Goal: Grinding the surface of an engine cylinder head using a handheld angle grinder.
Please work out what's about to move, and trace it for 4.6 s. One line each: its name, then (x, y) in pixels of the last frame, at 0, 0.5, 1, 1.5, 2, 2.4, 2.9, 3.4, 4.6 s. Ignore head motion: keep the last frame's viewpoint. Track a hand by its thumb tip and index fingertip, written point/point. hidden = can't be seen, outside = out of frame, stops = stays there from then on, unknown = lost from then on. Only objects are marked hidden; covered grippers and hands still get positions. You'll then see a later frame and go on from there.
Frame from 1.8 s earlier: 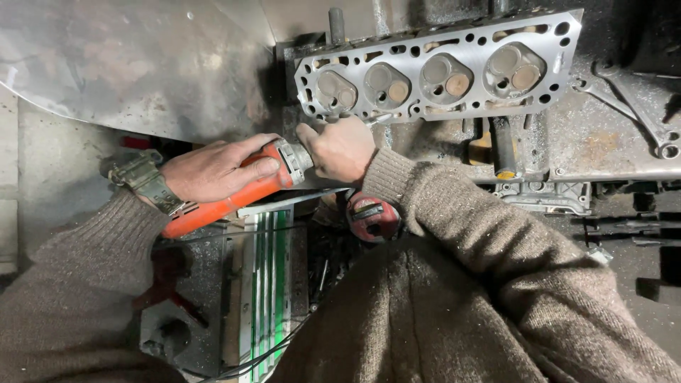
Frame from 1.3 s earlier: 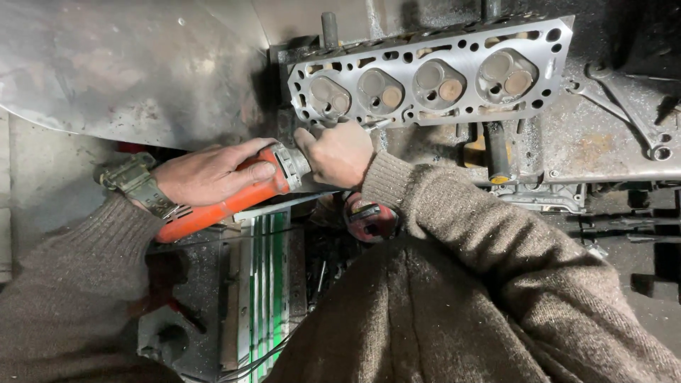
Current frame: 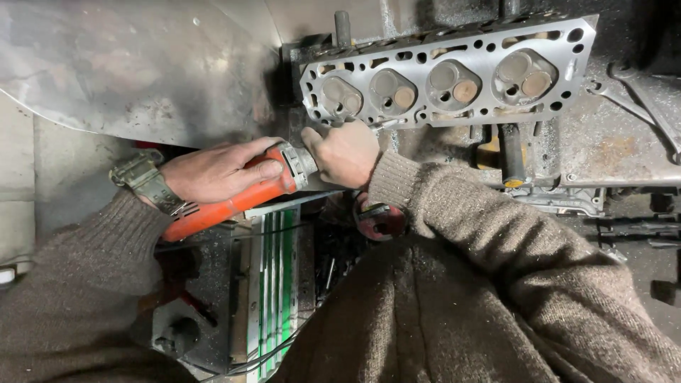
orange handheld grinder: (268, 178) (268, 180) (264, 198) (285, 276) (290, 271) (286, 262) (293, 263) (295, 264) (302, 264)
left hand: (279, 165)/(279, 146) (275, 171)/(277, 152) (273, 190)/(271, 169) (293, 271)/(290, 255) (288, 258)/(291, 258) (285, 249)/(282, 248) (289, 249)/(288, 258) (289, 248)/(288, 257) (297, 255)/(301, 255)
right hand: (321, 162)/(313, 137) (324, 170)/(317, 144) (313, 174)/(303, 153) (301, 220)/(298, 217) (310, 220)/(289, 211) (312, 218)/(288, 205) (313, 215)/(295, 203) (317, 215)/(296, 203) (323, 211)/(299, 204)

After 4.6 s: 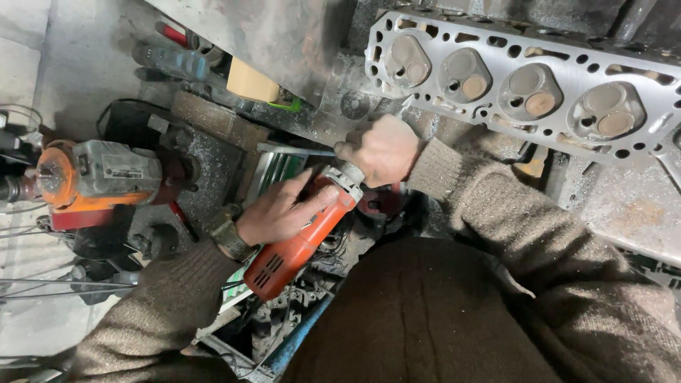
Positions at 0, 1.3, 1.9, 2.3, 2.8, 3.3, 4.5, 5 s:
orange handheld grinder: (326, 204) (324, 201) (316, 201) (322, 199) (321, 199) (314, 200) (282, 147) (282, 149)
left hand: (338, 191)/(332, 195) (337, 190)/(329, 191) (332, 191)/(331, 176) (334, 186)/(327, 190) (334, 181)/(324, 193) (329, 182)/(321, 189) (291, 135)/(289, 136) (292, 136)/(292, 138)
right hand: (358, 160)/(336, 144) (349, 156)/(338, 144) (346, 154)/(337, 142) (349, 158)/(339, 143) (345, 159)/(340, 146) (343, 154)/(336, 142) (337, 141)/(342, 130) (337, 143)/(340, 135)

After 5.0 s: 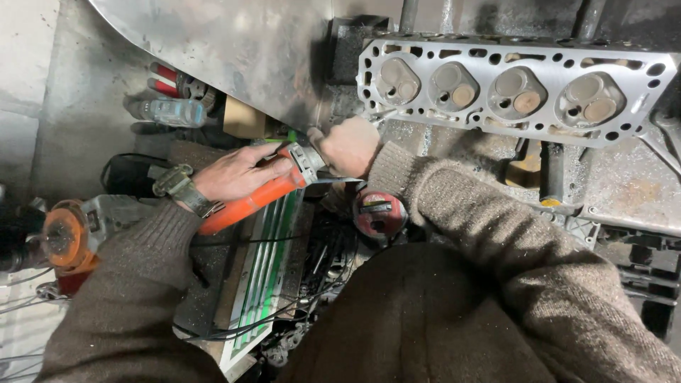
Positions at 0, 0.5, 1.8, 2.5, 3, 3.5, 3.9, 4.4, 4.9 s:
orange handheld grinder: (283, 176) (283, 179) (287, 182) (292, 182) (294, 185) (294, 187) (292, 187) (295, 179) (301, 160)
left hand: (291, 163)/(291, 165) (290, 167)/(294, 163) (294, 170)/(294, 173) (302, 170)/(298, 176) (305, 171)/(299, 178) (304, 173)/(297, 184) (302, 174)/(294, 184) (318, 160)/(299, 176) (358, 144)/(311, 148)
right hand: (334, 166)/(336, 157) (334, 168)/(336, 156) (335, 164)/(336, 154) (338, 159)/(336, 147) (330, 154)/(327, 142) (328, 154)/(325, 142) (327, 155)/(321, 141) (337, 153)/(326, 133) (344, 149)/(325, 120)

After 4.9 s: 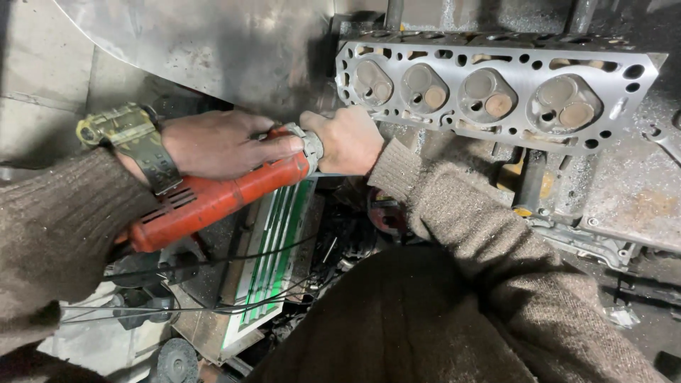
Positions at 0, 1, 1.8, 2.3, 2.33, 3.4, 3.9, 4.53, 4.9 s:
orange handheld grinder: (268, 165) (266, 180) (269, 193) (278, 201) (275, 204) (292, 185) (293, 179) (295, 182) (298, 191)
left hand: (302, 152)/(273, 154) (276, 170)/(275, 160) (277, 188)/(277, 163) (287, 193)/(288, 171) (287, 196)/(288, 174) (311, 171)/(298, 182) (310, 161)/(296, 174) (318, 167)/(298, 180) (319, 176)/(302, 188)
right hand: (321, 151)/(301, 123) (313, 153)/(296, 128) (310, 157)/(303, 143) (314, 165)/(310, 151) (312, 166)/(308, 152) (336, 157)/(321, 134) (339, 156)/(325, 133) (337, 159)/(325, 134) (339, 165)/(326, 142)

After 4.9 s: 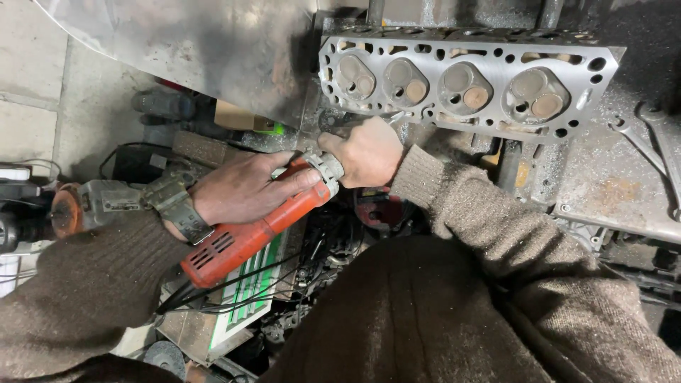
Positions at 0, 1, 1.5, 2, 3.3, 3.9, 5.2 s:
orange handheld grinder: (295, 191) (300, 197) (305, 214) (309, 212) (307, 216) (307, 215) (311, 219)
left hand: (319, 177)/(300, 190) (323, 179)/(298, 194) (320, 192)/(306, 195) (321, 199)/(310, 193) (321, 197)/(311, 193) (321, 200)/(309, 193) (321, 205)/(310, 201)
right hand: (335, 165)/(322, 142) (345, 171)/(319, 148) (330, 171)/(329, 159) stops

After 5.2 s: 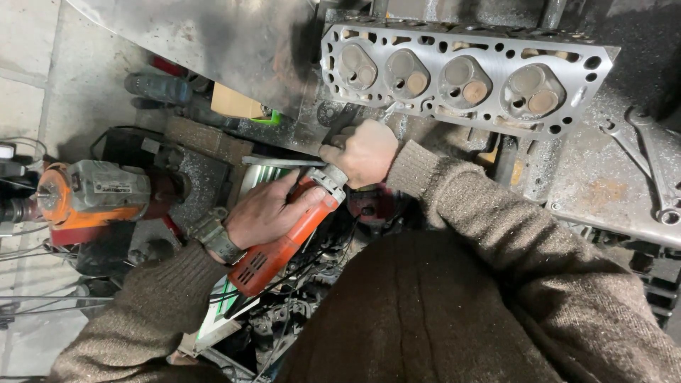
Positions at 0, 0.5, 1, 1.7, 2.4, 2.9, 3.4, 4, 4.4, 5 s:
orange handheld grinder: (309, 206) (308, 207) (308, 206) (311, 207) (305, 205) (313, 211) (320, 212) (319, 209) (323, 208) (327, 211)
left hand: (321, 191)/(307, 189) (318, 190)/(309, 194) (321, 191)/(305, 196) (328, 185)/(310, 186) (322, 185)/(306, 195) (324, 192)/(313, 198) (330, 197)/(321, 202) (330, 193)/(323, 195) (335, 190)/(326, 190) (339, 198)/(333, 181)
right hand: (335, 165)/(328, 152) (328, 165)/(326, 152) (324, 167)/(328, 154) (332, 166)/(330, 151) (329, 168)/(325, 150) (334, 171)/(333, 155) (342, 171)/(335, 156) (340, 173)/(336, 156) (349, 176)/(342, 155) (352, 174)/(347, 157)

